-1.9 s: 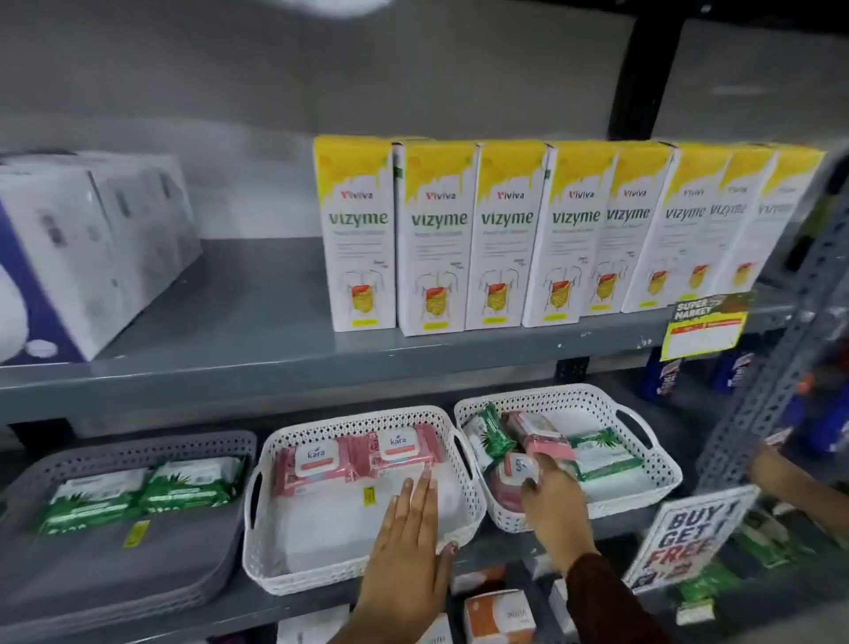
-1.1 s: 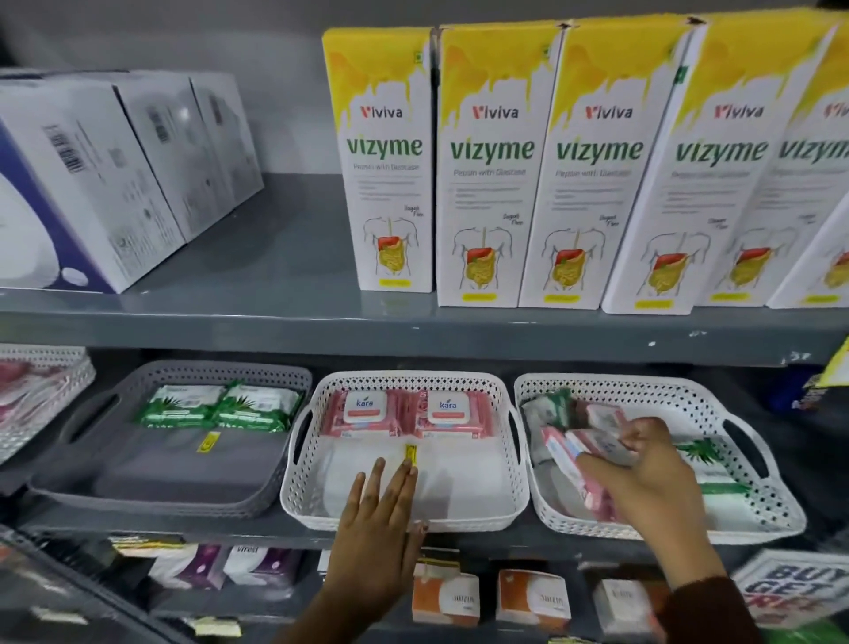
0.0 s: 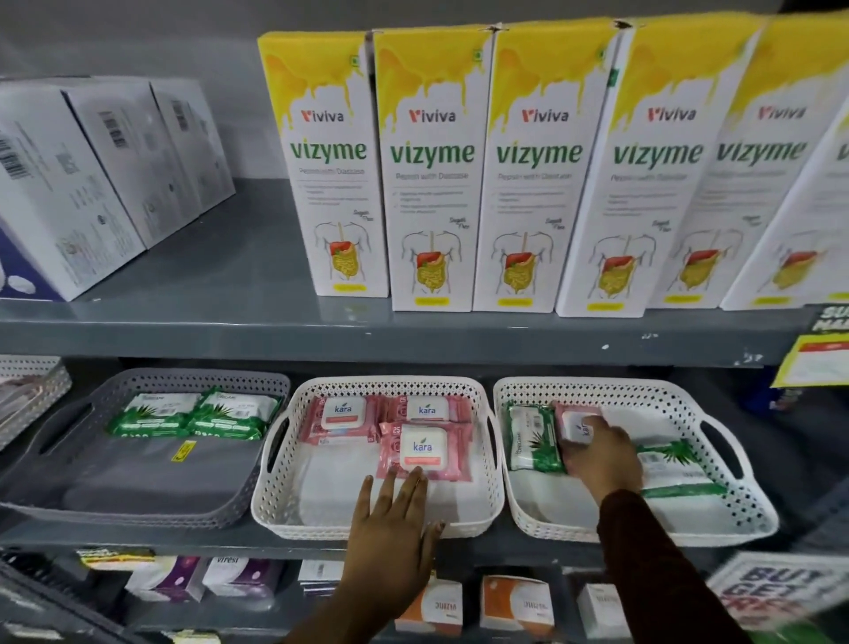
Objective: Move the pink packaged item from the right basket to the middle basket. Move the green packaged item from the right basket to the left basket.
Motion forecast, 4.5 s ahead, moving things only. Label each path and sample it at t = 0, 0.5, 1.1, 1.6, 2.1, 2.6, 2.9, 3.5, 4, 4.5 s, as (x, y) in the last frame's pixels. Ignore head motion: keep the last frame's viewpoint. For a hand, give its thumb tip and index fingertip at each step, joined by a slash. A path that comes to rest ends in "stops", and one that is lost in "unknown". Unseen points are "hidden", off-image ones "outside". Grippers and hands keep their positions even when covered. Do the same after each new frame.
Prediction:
pink Kara wipes pack: (580, 432) (538, 415) (317, 457) (332, 461) stops
green and white wipes pack: (532, 438) (532, 438) (532, 438) (527, 435) (538, 424) (242, 413) (199, 428) (144, 450) stops
green and white wipes pack: (674, 469) (674, 469) (674, 469) (674, 469) (674, 469) (674, 469) (674, 469) (674, 469) (662, 468) (533, 466)
left hand: (439, 524)/(421, 487) (347, 526)/(334, 478) (306, 534)/(302, 483) (430, 534)/(416, 487) (401, 540)/(388, 496) (166, 524)/(172, 491) (147, 530)/(161, 507) (295, 520)/(294, 477) (361, 515)/(345, 489) (342, 528)/(335, 486)
right hand: (561, 445)/(585, 432) (519, 416)/(564, 391) (339, 444)/(345, 457) (528, 447)/(524, 428) (526, 452)/(542, 421) (240, 454)/(252, 416) (192, 459)/(212, 436) (366, 421)/(366, 403) (598, 466)/(647, 453) (530, 492)/(553, 452)

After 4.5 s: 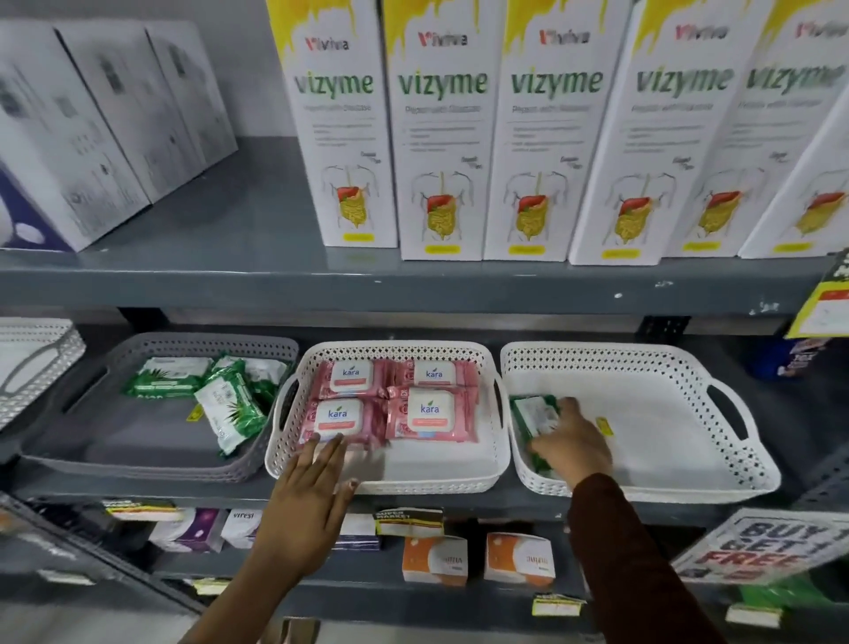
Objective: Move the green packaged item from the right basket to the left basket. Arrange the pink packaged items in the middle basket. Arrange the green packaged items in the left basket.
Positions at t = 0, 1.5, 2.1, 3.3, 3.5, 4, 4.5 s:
pink Kara wipes pack: (431, 414) (422, 414) (433, 432) (424, 422) (435, 425) stops
green and white wipes pack: (231, 409) (231, 409) (231, 409) (231, 409) (231, 409) (231, 409) (137, 409)
green and white wipes pack: (537, 428) (227, 416) (227, 416) (227, 416) (227, 416) (207, 419) (187, 419)
left hand: (351, 481)/(344, 443) (269, 440)/(275, 440) (337, 430)/(356, 415) (261, 411)/(275, 395) (185, 446)/(193, 454) (168, 399)/(212, 419) (155, 392)/(157, 395)
right hand: (533, 450)/(557, 413) (393, 409)/(389, 388) (435, 448)/(423, 416) (378, 411)/(382, 377) (267, 396)/(248, 383) (238, 384)/(226, 388) (215, 422)/(232, 427)

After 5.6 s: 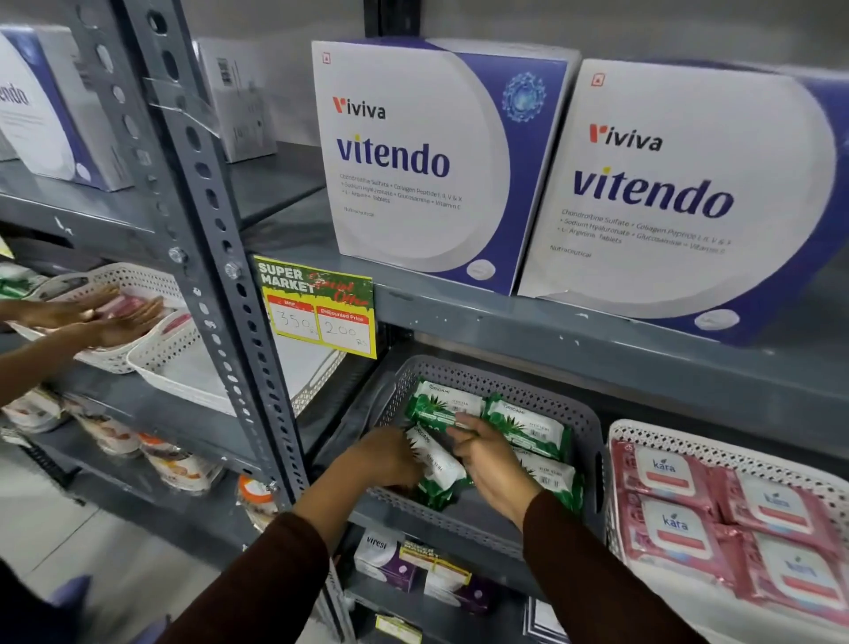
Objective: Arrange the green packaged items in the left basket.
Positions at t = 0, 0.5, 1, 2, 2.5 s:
green and white wipes pack: (547, 478) (524, 475) (514, 468) (551, 490) (551, 490)
left hand: (419, 477)/(401, 481) (438, 460)/(430, 436) (450, 418)/(439, 412) (572, 454)/(579, 424) (711, 542)/(698, 537)
right hand: (461, 460)/(448, 420) (546, 507)/(508, 459) (482, 478)/(525, 426) (603, 442)/(604, 408) (770, 559)/(799, 526)

